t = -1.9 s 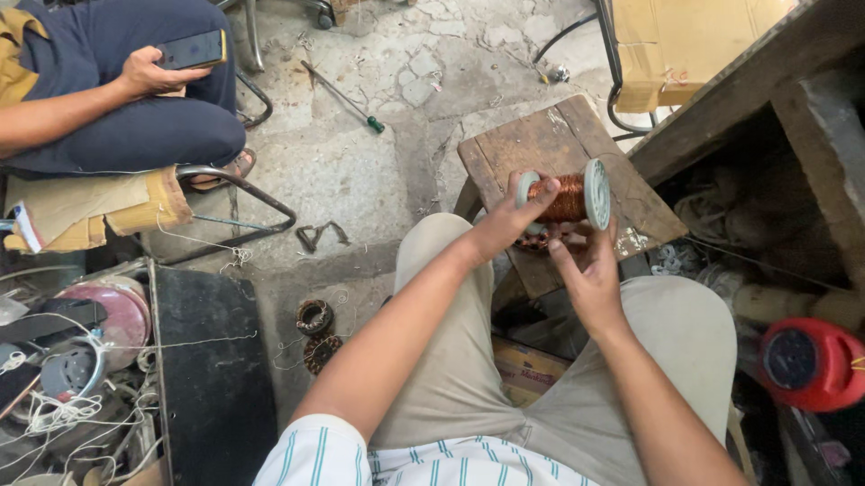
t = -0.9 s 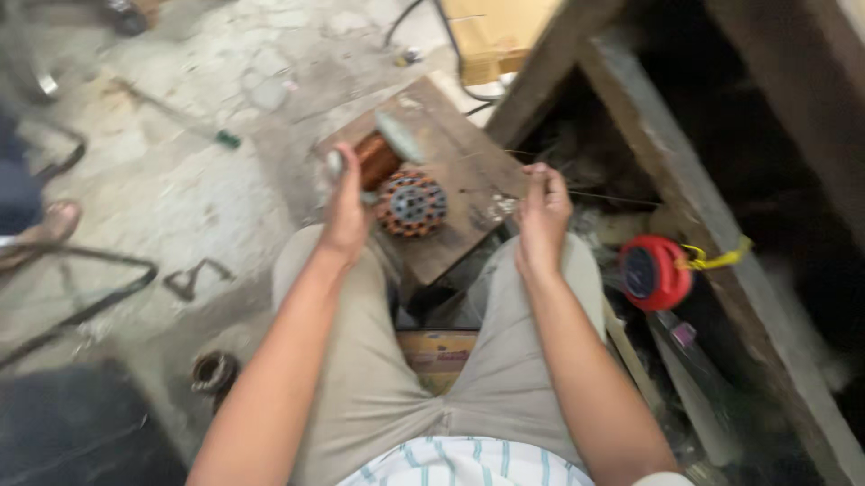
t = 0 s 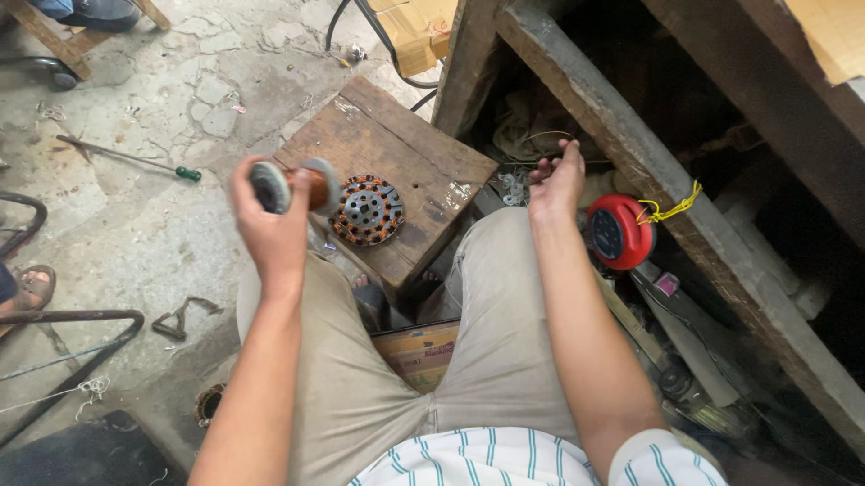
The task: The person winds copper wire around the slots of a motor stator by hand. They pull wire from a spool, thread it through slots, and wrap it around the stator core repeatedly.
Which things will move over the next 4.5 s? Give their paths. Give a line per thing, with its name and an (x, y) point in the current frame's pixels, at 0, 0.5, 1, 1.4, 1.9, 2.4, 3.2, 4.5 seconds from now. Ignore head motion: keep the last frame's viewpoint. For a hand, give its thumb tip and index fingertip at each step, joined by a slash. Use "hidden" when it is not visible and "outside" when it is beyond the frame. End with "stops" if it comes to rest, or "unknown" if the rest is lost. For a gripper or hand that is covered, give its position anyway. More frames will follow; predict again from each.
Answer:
grey spool of copper wire: (297, 188) (349, 206) (353, 216) (305, 192) (263, 178) (339, 205) (335, 205) (357, 94)
left hand: (303, 177)/(263, 163) (355, 195)/(327, 167) (340, 198)/(342, 172) (291, 178)/(285, 165) (248, 176)/(235, 169) (337, 193)/(318, 171) (312, 185)/(326, 177) (381, 114)/(348, 59)
right hand: (575, 142)/(562, 144) (467, 161)/(503, 130) (406, 195)/(399, 178) (453, 176)/(448, 182) (528, 139)/(525, 143) (541, 141)/(539, 129) (397, 216)/(394, 210) (477, 129)/(472, 140)

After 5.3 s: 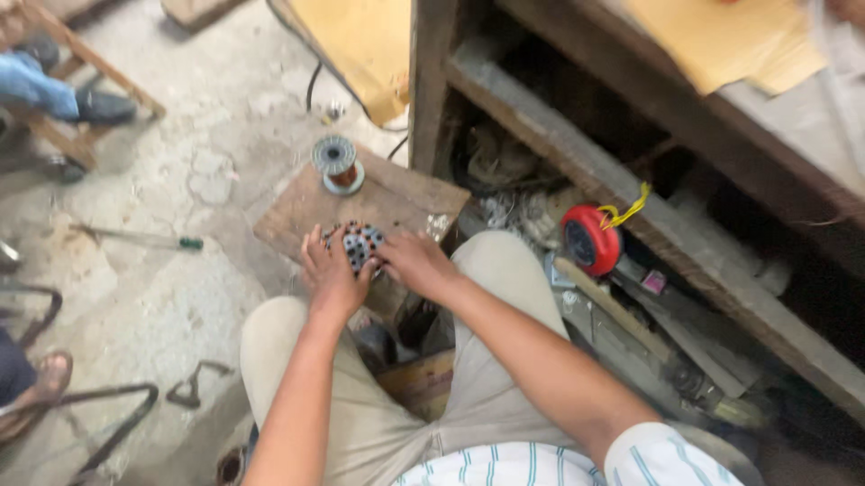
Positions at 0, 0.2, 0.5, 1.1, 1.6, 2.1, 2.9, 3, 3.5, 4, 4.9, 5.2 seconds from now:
round motor stator with copper coils: (357, 248) (357, 262) (359, 271) (356, 264) (356, 264) (356, 264) (359, 258) (360, 257) (361, 254) (364, 253) (354, 242) (355, 239)
left hand: (375, 265)/(340, 229) (376, 273)/(348, 239) (381, 293)/(358, 257) (386, 315)/(391, 290) (395, 291)/(390, 280) (402, 279)/(389, 290) (375, 275)/(327, 257) (374, 277)/(321, 256) (365, 270)/(344, 260) (370, 270)/(338, 251) (376, 271)/(366, 239) (382, 270)/(374, 246)
right hand: (387, 273)/(379, 257) (388, 285)/(382, 267) (395, 302)/(393, 287) (396, 325)/(394, 304) (391, 307)/(386, 299) (395, 299)/(386, 292) (408, 277)/(404, 259) (408, 273)/(409, 261) (417, 271)/(409, 254) (398, 272)/(413, 270) (402, 255)/(396, 269) (401, 253)/(396, 268)

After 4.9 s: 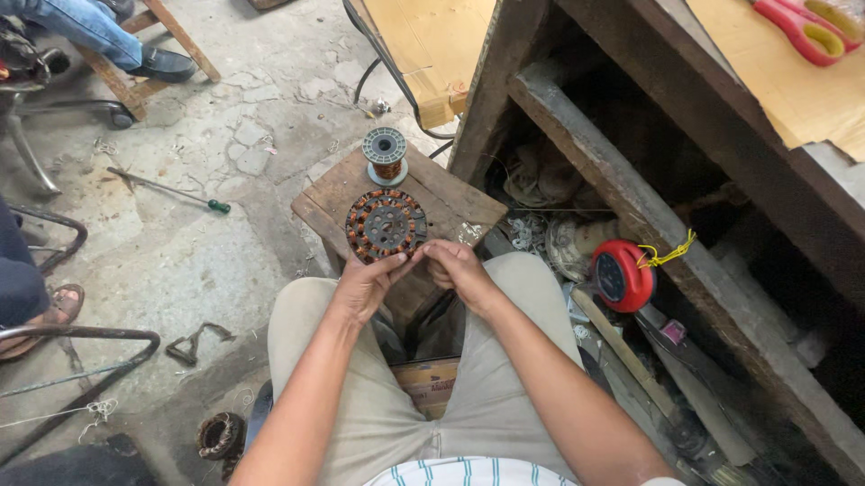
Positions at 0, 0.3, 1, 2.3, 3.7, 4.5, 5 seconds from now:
round motor stator with copper coils: (387, 225) (386, 223) (386, 223) (396, 224) (403, 226) (415, 246) (422, 250)
left hand: (403, 258)/(396, 225) (407, 258)/(403, 233) (403, 253)/(398, 232) (406, 258)/(383, 219) (416, 254)/(407, 228) (435, 280)/(409, 237) (444, 296)/(438, 259)
right hand: (429, 247)/(421, 260) (428, 246)/(421, 260) (424, 249)/(422, 260) (436, 253)/(426, 255) (430, 271)/(435, 271) (424, 284)/(412, 274) (424, 285)/(418, 275)

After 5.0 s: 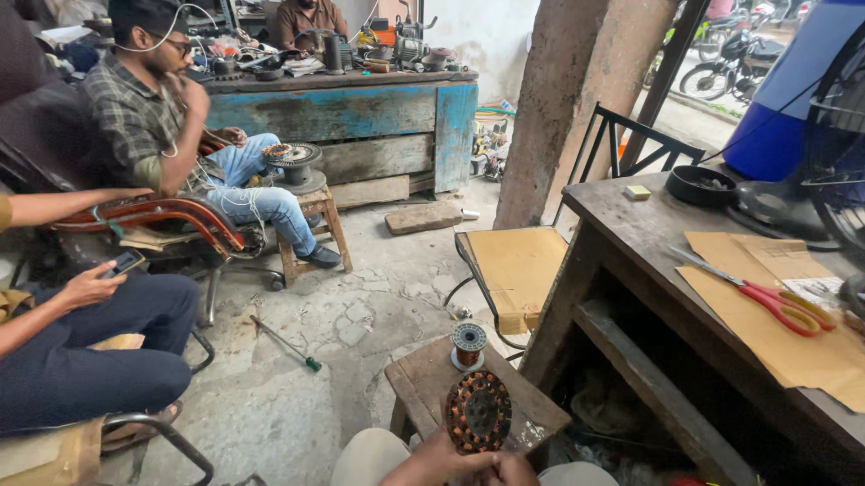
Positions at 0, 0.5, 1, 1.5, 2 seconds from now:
round motor stator with copper coils: (478, 412) (472, 401) (470, 407) (467, 398) (473, 404)
left hand: (492, 462)/(490, 426) (488, 447)/(485, 438) (490, 450)/(491, 430) (484, 440)/(483, 420) (484, 447)/(484, 429)
right hand: (474, 456)/(469, 445) (481, 455)/(479, 451) (488, 462)/(492, 461) (482, 462)/(485, 459) (477, 475)/(481, 476)

